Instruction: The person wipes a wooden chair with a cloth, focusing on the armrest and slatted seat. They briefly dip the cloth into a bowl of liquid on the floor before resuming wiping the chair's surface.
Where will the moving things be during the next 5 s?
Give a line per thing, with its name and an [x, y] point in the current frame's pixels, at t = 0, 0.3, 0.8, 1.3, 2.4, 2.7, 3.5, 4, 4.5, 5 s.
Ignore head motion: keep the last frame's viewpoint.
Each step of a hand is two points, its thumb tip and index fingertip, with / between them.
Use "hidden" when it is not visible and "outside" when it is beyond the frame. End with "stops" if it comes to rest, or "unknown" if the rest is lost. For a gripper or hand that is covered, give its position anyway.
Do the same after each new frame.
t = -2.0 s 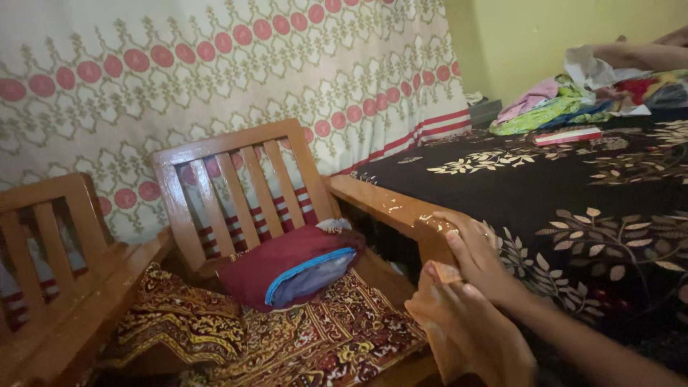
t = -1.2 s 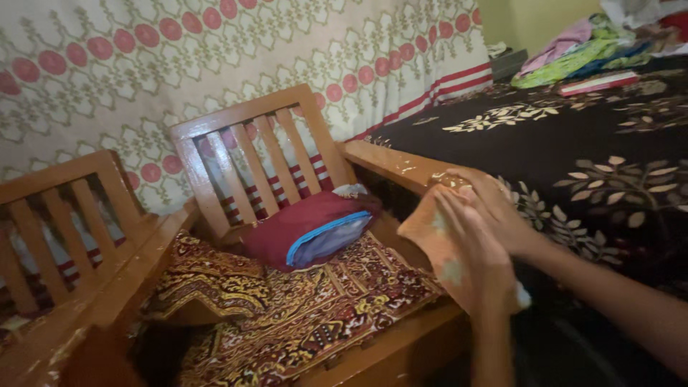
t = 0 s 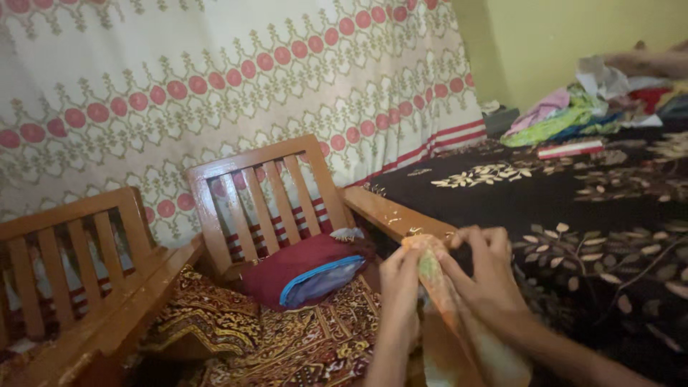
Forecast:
orange patterned cloth: [449, 306] [447, 300] [506, 279] [496, 300] [485, 315] [494, 373] [480, 352] [504, 348] [501, 375] [480, 302]
left hand: [419, 249]/[434, 248] [434, 233]/[445, 239] [447, 214]/[442, 208] [446, 230]/[427, 215] [450, 248]/[425, 224] [453, 251]/[425, 226] [453, 255]/[428, 230] [454, 252]/[426, 228] [451, 253]/[424, 229] [454, 260]/[429, 221]
right hand: [442, 257]/[452, 242] [447, 246]/[449, 240] [491, 201]/[494, 201] [461, 239]/[471, 238] [473, 249]/[473, 246] [490, 307]/[484, 302] [478, 270]/[459, 264] [496, 249]/[461, 264] [490, 289]/[470, 294] [446, 275]/[466, 236]

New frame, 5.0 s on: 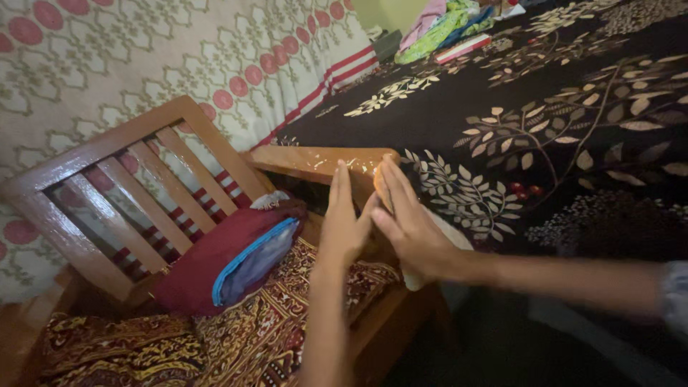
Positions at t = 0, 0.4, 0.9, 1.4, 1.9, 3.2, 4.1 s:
orange patterned cloth: [419, 231] [417, 244] [430, 236] [410, 230] [424, 269] [445, 307] [455, 310]
left hand: [377, 194]/[337, 158] [368, 218]/[342, 162] [366, 209]/[348, 156] [359, 213]/[344, 168] [391, 215]/[339, 169] [400, 203]/[331, 163] [403, 196]/[336, 162]
right hand: [378, 215]/[386, 163] [416, 279]/[394, 245] [414, 268]/[394, 225] [390, 269]/[385, 221] [414, 232]/[411, 218] [436, 276]/[432, 269] [423, 316]/[440, 271]

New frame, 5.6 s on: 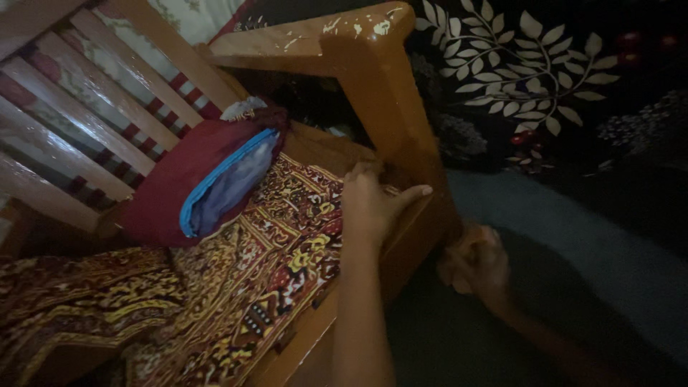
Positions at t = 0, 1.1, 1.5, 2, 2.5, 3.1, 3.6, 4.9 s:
orange patterned cloth: [464, 258] [435, 222] [406, 215] [329, 165] [286, 97] [246, 117] [299, 144] [413, 228]
seat cushion with patterned cover: [253, 269] [233, 280] [204, 278] [188, 233] [196, 200] [183, 212] [151, 215] [164, 216]
maroon pillow with blue trim: [204, 181] [204, 181] [204, 181] [145, 183] [151, 145] [136, 157] [143, 148] [143, 148]
left hand: [429, 192]/[382, 174] [315, 309]/[292, 256] outside/[156, 379] [50, 301]/[53, 290] [82, 234]/[75, 223] [89, 266]/[71, 240] [180, 239]/[158, 196] [322, 180]/[310, 168]
right hand: [446, 266]/[453, 238] [388, 215]/[373, 195] [326, 184]/[307, 174] [250, 133]/[228, 120] [227, 98]/[215, 87] [219, 111]/[204, 91] [232, 96]/[221, 82] [346, 217]/[328, 177]

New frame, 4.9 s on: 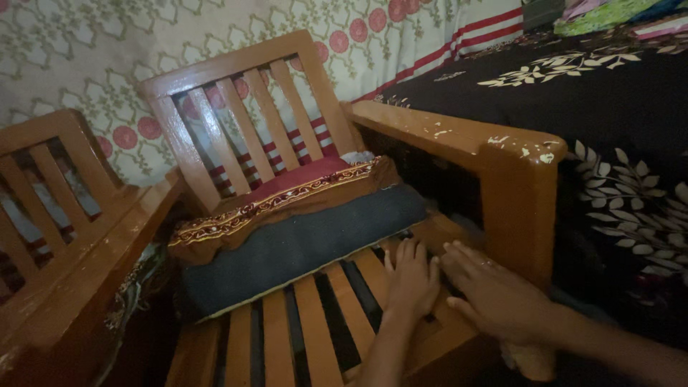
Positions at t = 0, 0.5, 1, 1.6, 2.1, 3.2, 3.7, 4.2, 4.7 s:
orange patterned cloth: [516, 339] [490, 299] [517, 334] [510, 327] [506, 323] [465, 282] [459, 254] [485, 279] [468, 264]
seat cushion with patterned cover: [301, 236] [301, 236] [301, 236] [301, 236] [301, 236] [284, 244] [288, 244] [277, 246] [280, 243]
left hand: [433, 258]/[423, 244] [430, 260]/[420, 249] [432, 256]/[424, 249] [424, 253]/[415, 242] [417, 268]/[407, 245] [393, 228]/[389, 206] [387, 220]/[392, 198] [391, 223]/[386, 199] [390, 226]/[388, 201]
right hand: [449, 300]/[443, 258] [469, 326]/[464, 274] [463, 316]/[469, 274] [439, 309]/[457, 253] [437, 294]/[452, 241] [438, 256]/[418, 229] [412, 226]/[410, 219] [432, 253]/[435, 249] [412, 234]/[415, 228]

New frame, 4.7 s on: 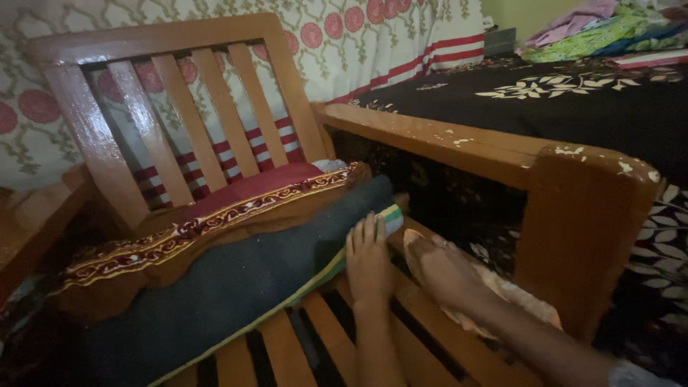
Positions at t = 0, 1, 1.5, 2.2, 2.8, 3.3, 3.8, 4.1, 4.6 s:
orange patterned cloth: [484, 296] [474, 290] [471, 293] [455, 288] [473, 293] [480, 302] [472, 306] [487, 316] [462, 289]
seat cushion with patterned cover: [237, 274] [240, 265] [240, 263] [257, 259] [265, 260] [268, 258] [234, 280] [235, 288] [236, 278]
left hand: [378, 247]/[377, 216] [387, 251]/[375, 221] [385, 256]/[372, 224] [397, 257]/[377, 227] [398, 255]/[375, 230] [400, 259]/[378, 232] [400, 273]/[373, 235] [387, 269]/[375, 234] [393, 261]/[392, 246]
right hand: [413, 259]/[412, 250] [404, 257]/[399, 236] [405, 266]/[396, 245] [437, 220]/[436, 207] [417, 259]/[407, 249] [416, 271]/[407, 238] [398, 274]/[421, 245] [415, 303]/[418, 270] [405, 271]/[391, 238]

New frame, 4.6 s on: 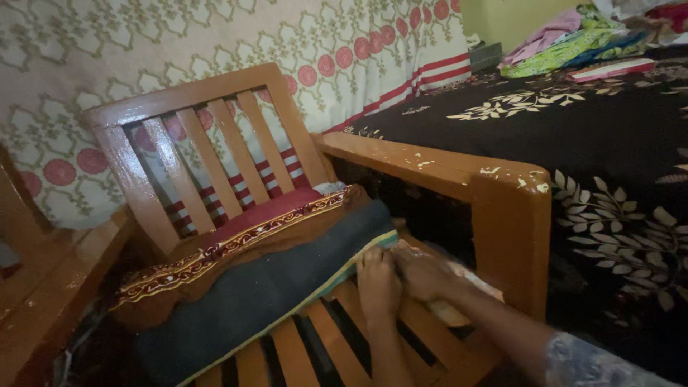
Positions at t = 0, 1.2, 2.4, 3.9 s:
orange patterned cloth: [451, 288] outside outside outside
seat cushion with patterned cover: [258, 282] [279, 295] stops
left hand: [390, 266]/[390, 252] [406, 365]/[395, 333] [412, 360]/[399, 326] [413, 366]/[400, 332]
right hand: [401, 275]/[388, 246] [455, 352]/[473, 349] [438, 362]/[458, 345] [470, 348]/[462, 344]

